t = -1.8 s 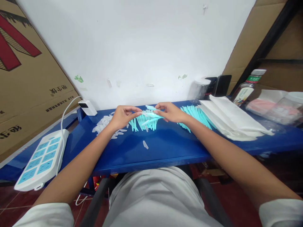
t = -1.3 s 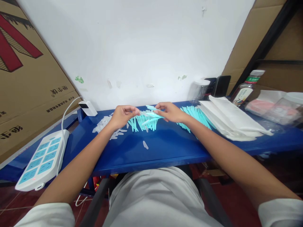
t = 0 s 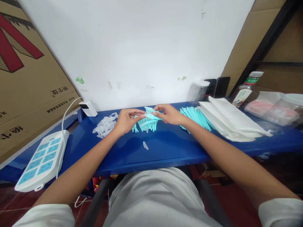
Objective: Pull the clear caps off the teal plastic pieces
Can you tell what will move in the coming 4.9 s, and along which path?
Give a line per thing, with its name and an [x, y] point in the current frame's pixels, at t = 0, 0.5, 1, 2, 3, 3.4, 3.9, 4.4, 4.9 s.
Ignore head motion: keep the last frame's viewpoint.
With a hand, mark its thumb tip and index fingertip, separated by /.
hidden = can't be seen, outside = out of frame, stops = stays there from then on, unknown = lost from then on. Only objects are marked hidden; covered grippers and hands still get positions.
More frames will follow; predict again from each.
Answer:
bunch of teal plastic pieces: [152, 115] [151, 114] [151, 112] [151, 112] [152, 111] [149, 113] [162, 111] [162, 121] [162, 122]
left hand: [146, 116]/[145, 113] [146, 115]/[144, 115] [146, 114]/[143, 116] [143, 110]/[141, 117] [149, 118]/[148, 123] [148, 114]/[144, 121] [145, 110]/[144, 113] [142, 109]/[143, 113] [158, 146]/[155, 136]
right hand: [153, 114]/[154, 115] [151, 112]/[153, 113] [151, 110]/[153, 111] [151, 110]/[152, 111] [153, 106]/[152, 113] [145, 119]/[146, 122] [153, 108]/[156, 112] [158, 116]/[160, 113] [159, 114]/[161, 113]

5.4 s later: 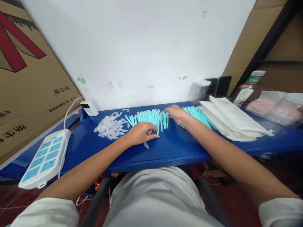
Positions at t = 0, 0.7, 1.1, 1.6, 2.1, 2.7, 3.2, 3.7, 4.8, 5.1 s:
clear plastic cap: [146, 145] [146, 145] [146, 145] [146, 145] [146, 145] [146, 145] [151, 146] [141, 117] [150, 132] [155, 133]
left hand: [160, 137]/[157, 134] [161, 132]/[163, 130] [162, 134]/[164, 132] [163, 135]/[167, 133] [160, 132]/[164, 132] [157, 126]/[157, 127] [150, 150]/[148, 145] [144, 119]/[141, 122] [151, 134]/[150, 134] [155, 134]/[154, 136]
right hand: [163, 112]/[165, 110] [164, 112]/[164, 108] [167, 113]/[165, 108] [166, 115]/[162, 112] [165, 118]/[162, 113] [169, 121]/[168, 110] [166, 115]/[166, 109] [154, 124]/[150, 121] [183, 117]/[190, 113] [183, 114]/[188, 114]

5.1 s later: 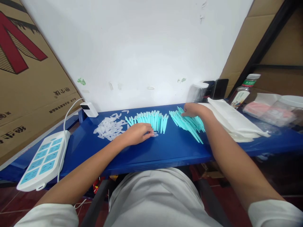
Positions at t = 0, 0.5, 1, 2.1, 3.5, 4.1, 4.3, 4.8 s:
bunch of teal plastic pieces: [182, 112] [171, 100] [163, 110] [163, 110] [162, 109] [161, 109] [161, 110] [159, 115]
clear plastic cap: [155, 134] [162, 134] [162, 134] [162, 134] hidden hidden hidden hidden
left hand: [155, 135]/[153, 137] [155, 132]/[154, 134] [164, 144]/[163, 130] [159, 139]/[162, 136] [140, 115]/[139, 119] [131, 137]/[131, 134] [133, 138]/[130, 138] [141, 123]/[137, 130]
right hand: [183, 115]/[187, 115] [172, 102]/[175, 106] [162, 112]/[167, 118] [162, 113]/[167, 118] [162, 110]/[169, 117] [161, 111]/[169, 117] [161, 111]/[169, 117] [160, 119]/[170, 118]

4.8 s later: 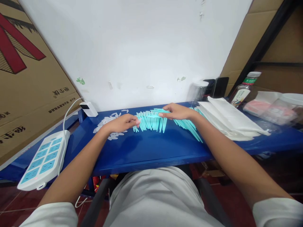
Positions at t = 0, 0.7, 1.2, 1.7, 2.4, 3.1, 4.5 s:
left hand: [141, 123]/[137, 129] [142, 118]/[137, 119] [142, 119]/[137, 120] [146, 120]/[140, 122] [142, 113]/[141, 112] [143, 112]/[141, 114] [143, 111]/[146, 112]
right hand: [159, 119]/[170, 117] [159, 116]/[167, 119] [159, 118]/[166, 121] [158, 118]/[164, 123] [158, 113]/[166, 119] [155, 119]/[162, 125] [157, 117]/[163, 123]

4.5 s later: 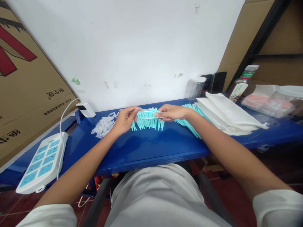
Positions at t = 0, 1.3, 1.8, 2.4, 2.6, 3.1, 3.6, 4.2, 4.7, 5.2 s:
bunch of teal plastic pieces: [153, 115] [155, 118] [154, 119] [153, 120] [152, 119] [153, 120] [154, 123] [154, 123] [154, 125] [155, 126]
left hand: [140, 109]/[144, 111] [144, 115]/[145, 119] [146, 118]/[147, 121] [147, 121]/[148, 123] [146, 116]/[147, 119] [135, 110]/[141, 114] [143, 116]/[144, 109] [144, 119]/[144, 119] [145, 135]/[147, 128] [145, 121]/[147, 123]
right hand: [155, 115]/[161, 121] [156, 119]/[163, 124] [154, 120]/[161, 125] [153, 122]/[160, 127] [151, 120]/[158, 126] [155, 120]/[161, 126] [155, 124]/[162, 129] [155, 125]/[162, 130] [156, 126]/[163, 131] [157, 128]/[164, 132]

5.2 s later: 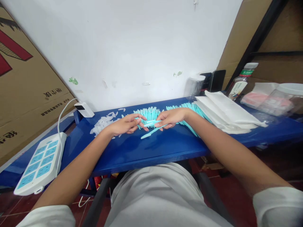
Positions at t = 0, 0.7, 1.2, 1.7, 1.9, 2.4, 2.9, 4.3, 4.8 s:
left hand: [144, 120]/[146, 122] [143, 116]/[144, 113] [144, 115]/[143, 117] [143, 116]/[143, 118] [142, 121]/[139, 121] [146, 130]/[143, 128] [146, 122]/[143, 123] [144, 120]/[143, 119] [145, 122]/[144, 121]

